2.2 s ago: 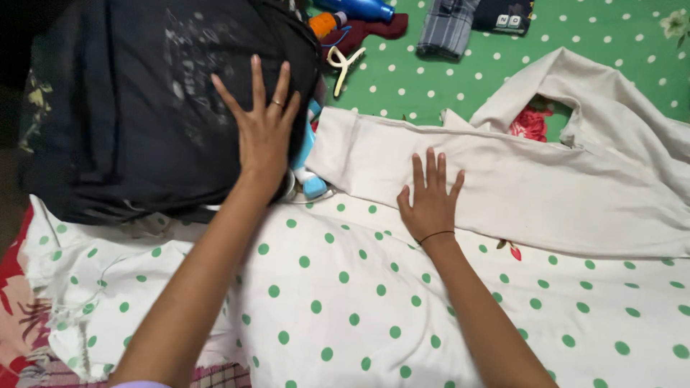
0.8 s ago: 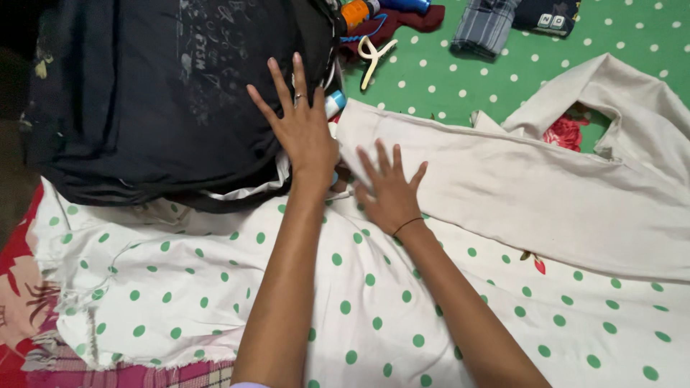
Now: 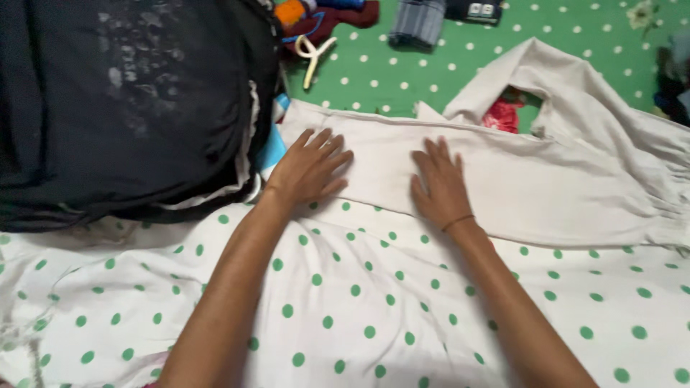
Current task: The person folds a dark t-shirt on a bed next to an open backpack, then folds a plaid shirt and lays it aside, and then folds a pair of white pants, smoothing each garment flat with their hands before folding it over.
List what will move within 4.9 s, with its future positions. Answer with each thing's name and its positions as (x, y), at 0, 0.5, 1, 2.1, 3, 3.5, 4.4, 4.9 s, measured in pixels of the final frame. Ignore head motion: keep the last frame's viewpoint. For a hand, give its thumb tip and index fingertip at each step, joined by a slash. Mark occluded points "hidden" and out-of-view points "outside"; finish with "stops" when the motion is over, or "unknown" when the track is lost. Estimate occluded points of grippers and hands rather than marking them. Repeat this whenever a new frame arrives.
white pants: (517, 178) (517, 178) (517, 178) (516, 200) (538, 185) (536, 174) (523, 177) (519, 180)
left hand: (341, 180)/(347, 151) (344, 216)/(369, 170) (405, 206)/(440, 186) (457, 246)/(460, 223) (436, 129)/(427, 110) (375, 83)/(377, 37) (342, 64)/(319, 94) (348, 54)/(339, 80)
right hand: (413, 179)/(414, 152) (568, 259)/(557, 189) (607, 212)/(584, 174) (611, 217)/(595, 207) (533, 145)/(550, 124) (543, 148)/(546, 137) (549, 133)/(551, 125) (540, 139)/(540, 132)

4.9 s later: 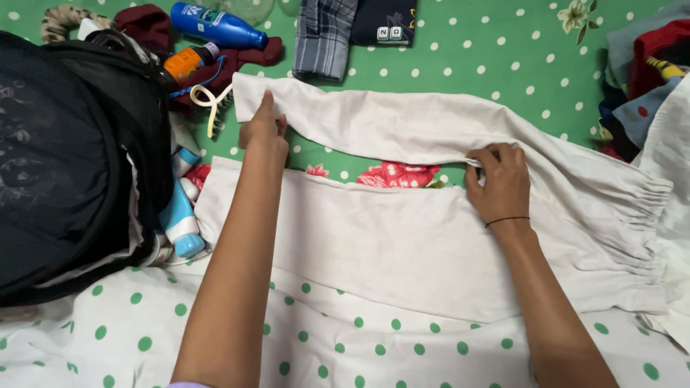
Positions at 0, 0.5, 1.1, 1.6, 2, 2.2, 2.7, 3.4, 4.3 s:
white pants: (447, 216) (453, 212) (453, 210) (473, 212) (467, 213) (465, 211) (467, 221) (420, 244) (415, 250)
left hand: (265, 92)/(261, 118) (227, 28)/(242, 16) (351, 123)/(334, 101) (481, 205)/(482, 184) (450, 146)/(464, 118) (424, 108)/(446, 71) (410, 135)/(413, 119) (392, 269)/(395, 260) (378, 310)/(384, 306)
right hand: (472, 167)/(471, 159) (478, 161)/(476, 149) (535, 146)/(532, 131) (620, 150)/(636, 147) (618, 175)/(641, 147) (626, 177)/(641, 152) (679, 189)/(679, 176) (622, 222)/(680, 224) (592, 247)/(664, 251)

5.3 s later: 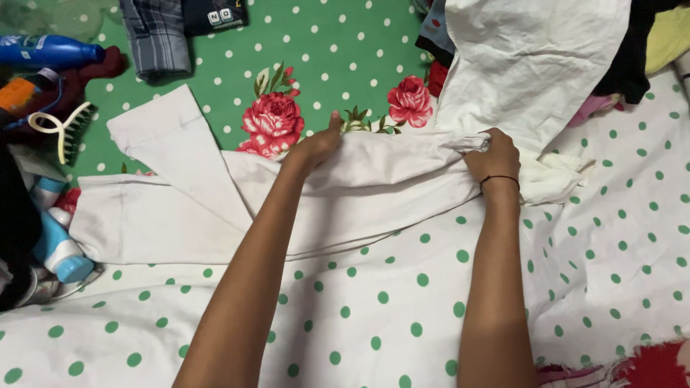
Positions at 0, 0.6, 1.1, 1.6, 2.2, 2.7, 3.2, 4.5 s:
white pants: (318, 194) (311, 193) (311, 175) (321, 172) (307, 163) (308, 166) (304, 168) (302, 160)
left hand: (339, 110)/(336, 132) (328, 113)/(320, 94) (326, 108)/(327, 73) (339, 112)/(342, 81) (382, 204)/(374, 189) (370, 208)/(377, 196) (382, 189)/(380, 179) (294, 221)/(295, 209)
right hand: (469, 152)/(480, 138) (456, 132)/(483, 130) (462, 112)/(479, 111) (466, 121)/(488, 121) (457, 133)/(493, 123) (483, 140)/(511, 129) (467, 123)/(486, 105) (359, 168)/(354, 160)

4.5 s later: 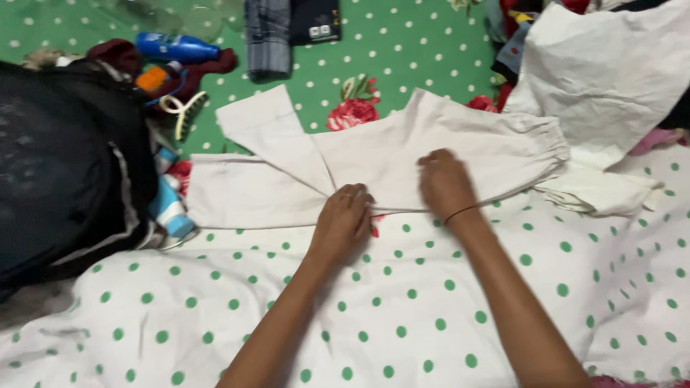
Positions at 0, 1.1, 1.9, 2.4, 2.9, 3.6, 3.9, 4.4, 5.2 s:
left hand: (366, 212)/(368, 202) (262, 171)/(241, 153) (278, 190)/(268, 186) (263, 213)/(249, 198) (228, 183)/(214, 191) (221, 188)/(217, 194) (208, 197)/(214, 176) (216, 209)/(213, 193) (299, 221)/(291, 182)
right hand: (424, 174)/(419, 166) (387, 179)/(400, 149) (381, 181)/(402, 147) (382, 180)/(404, 147) (322, 219)/(332, 176) (362, 199)/(355, 188) (367, 206)/(360, 197) (366, 211)/(360, 209) (345, 214)/(338, 185)

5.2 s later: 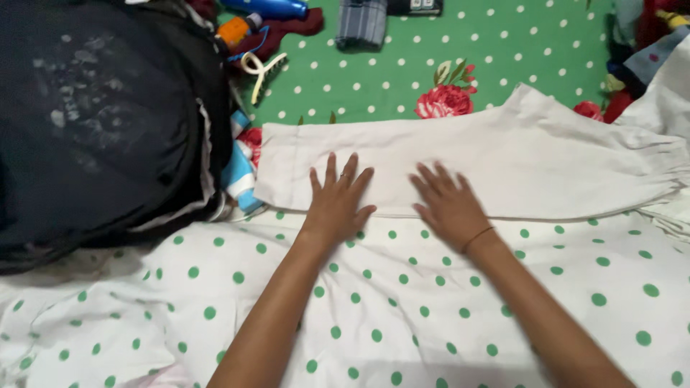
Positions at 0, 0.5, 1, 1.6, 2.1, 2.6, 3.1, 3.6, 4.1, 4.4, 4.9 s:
white pants: (464, 162) (464, 162) (467, 168) (467, 173) (464, 168) (464, 168) (464, 168) (469, 167) (470, 168) (484, 168) (508, 169)
left hand: (371, 210)/(368, 168) (395, 178)/(397, 145) (389, 169)/(405, 120) (385, 154)/(412, 119) (387, 159)/(405, 120) (355, 197)/(352, 167) (289, 162)/(267, 136) (300, 165)/(256, 143) (308, 161)/(274, 148) (339, 155)/(315, 138) (422, 216)/(423, 189)
right hand: (419, 209)/(416, 178) (518, 134)/(533, 111) (523, 110)/(527, 92) (536, 152)/(530, 151) (479, 150)/(500, 118) (474, 172)/(500, 141) (382, 185)/(400, 152) (384, 187)/(400, 153) (384, 188)/(399, 155) (384, 190)/(398, 159) (420, 179)/(410, 182)

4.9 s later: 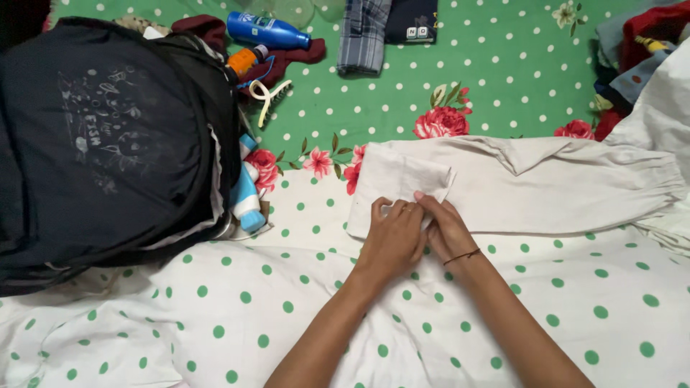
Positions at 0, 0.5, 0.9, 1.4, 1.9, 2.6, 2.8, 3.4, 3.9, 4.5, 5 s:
white pants: (507, 185) (515, 186) (506, 185) (502, 187) (505, 187) (521, 188) (520, 188) (527, 188) (474, 201) (490, 198) (494, 198)
left hand: (424, 232)/(424, 207) (388, 225)/(412, 197) (362, 227)/(371, 193) (358, 230)/(359, 195) (357, 194)/(345, 190) (427, 198)/(409, 161) (430, 213)/(414, 171) (420, 206)/(386, 171) (354, 205)/(339, 186) (403, 208)/(409, 190) (411, 216)/(411, 183)
right hand: (421, 196)/(411, 200) (432, 191)/(426, 183) (429, 192)/(433, 155) (424, 193)/(421, 178) (395, 208)/(400, 176) (420, 170)/(415, 160) (426, 177)/(435, 162) (410, 189)/(423, 153) (380, 211)/(380, 184) (414, 185)/(409, 195) (415, 206)/(415, 175)

